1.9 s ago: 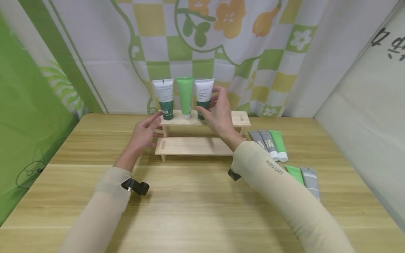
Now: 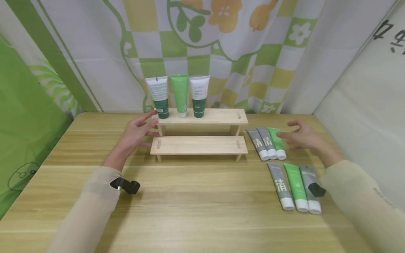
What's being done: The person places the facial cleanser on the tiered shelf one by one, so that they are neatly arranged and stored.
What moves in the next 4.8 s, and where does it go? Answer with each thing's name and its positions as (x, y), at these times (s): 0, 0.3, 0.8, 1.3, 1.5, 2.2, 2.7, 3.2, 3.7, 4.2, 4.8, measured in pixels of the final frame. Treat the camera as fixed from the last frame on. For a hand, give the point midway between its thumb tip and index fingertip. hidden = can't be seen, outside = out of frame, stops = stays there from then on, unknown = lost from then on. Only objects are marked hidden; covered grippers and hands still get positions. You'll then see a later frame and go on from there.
light green cleanser tube: (277, 143) (277, 143) (277, 143) (278, 142) (280, 144) (282, 144) (284, 116) (266, 100) (245, 96) (236, 93) (223, 96)
right hand: (283, 129) (283, 135) (281, 138) (280, 139) (282, 140) (282, 140) (286, 111) (268, 96) (247, 91) (238, 88) (226, 92)

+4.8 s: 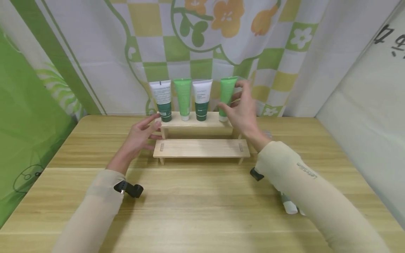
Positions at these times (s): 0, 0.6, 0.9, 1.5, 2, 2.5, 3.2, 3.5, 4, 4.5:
gray cleanser tube with gold lettering: (268, 135) (268, 135) (268, 135) (268, 135) (268, 135) (268, 135) (268, 135) (274, 148) (279, 151) (280, 148)
right hand: (228, 95) (224, 96) (226, 99) (263, 110) (276, 130) (276, 139) (273, 141) (271, 142) (275, 146) (277, 141)

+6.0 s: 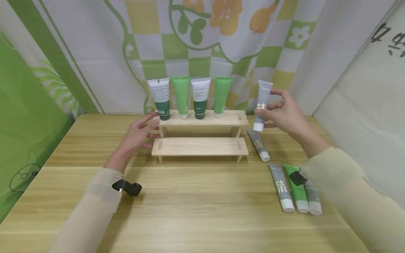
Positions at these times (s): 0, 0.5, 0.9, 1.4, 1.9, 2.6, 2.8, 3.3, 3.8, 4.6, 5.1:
gray cleanser tube with gold lettering: (262, 105) (252, 98) (246, 97) (243, 96) stops
right hand: (265, 102) (255, 95) (250, 93) (246, 96) (244, 97) (245, 100) (249, 103) (262, 110) (268, 120) (264, 138) (260, 139)

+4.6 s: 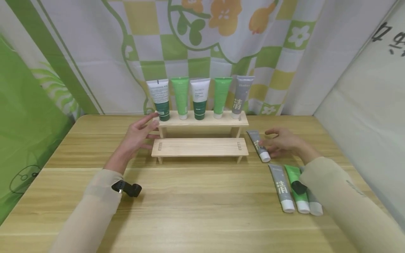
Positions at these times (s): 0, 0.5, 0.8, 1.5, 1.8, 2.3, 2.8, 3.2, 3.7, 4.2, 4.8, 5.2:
gray cleanser tube with gold lettering: (259, 145) (258, 146) (258, 146) (259, 146) (259, 147) (263, 140) (268, 135) (266, 132) (249, 131) (217, 133) (185, 131) (173, 130)
right hand: (264, 138) (260, 140) (259, 141) (259, 141) (260, 142) (264, 136) (269, 130) (270, 127) (252, 128) (221, 130) (189, 129) (177, 127)

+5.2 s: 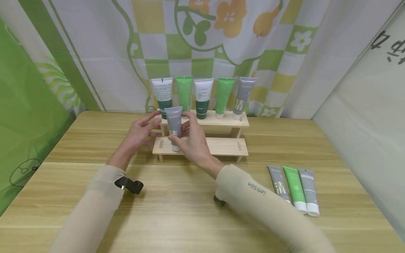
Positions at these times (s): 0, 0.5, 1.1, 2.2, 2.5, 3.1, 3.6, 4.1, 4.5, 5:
right hand: (179, 125) (174, 122) (174, 125) (173, 130) (180, 131) (221, 138) (261, 149) (297, 164) (313, 176) (312, 180)

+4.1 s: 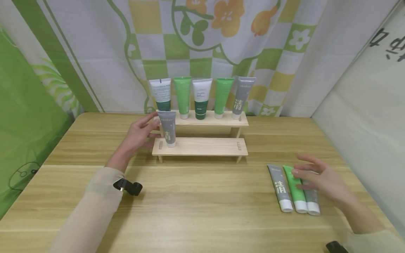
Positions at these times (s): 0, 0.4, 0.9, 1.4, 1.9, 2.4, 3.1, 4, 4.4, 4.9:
gray cleanser tube with small white print: (310, 193) (310, 193) (308, 191) (306, 191) (306, 193) (308, 191) (292, 176) (236, 148) (216, 140) (200, 131)
right hand: (297, 163) (313, 174) (312, 179) (310, 179) (310, 180) (312, 178) (300, 159) (244, 135) (223, 129) (207, 123)

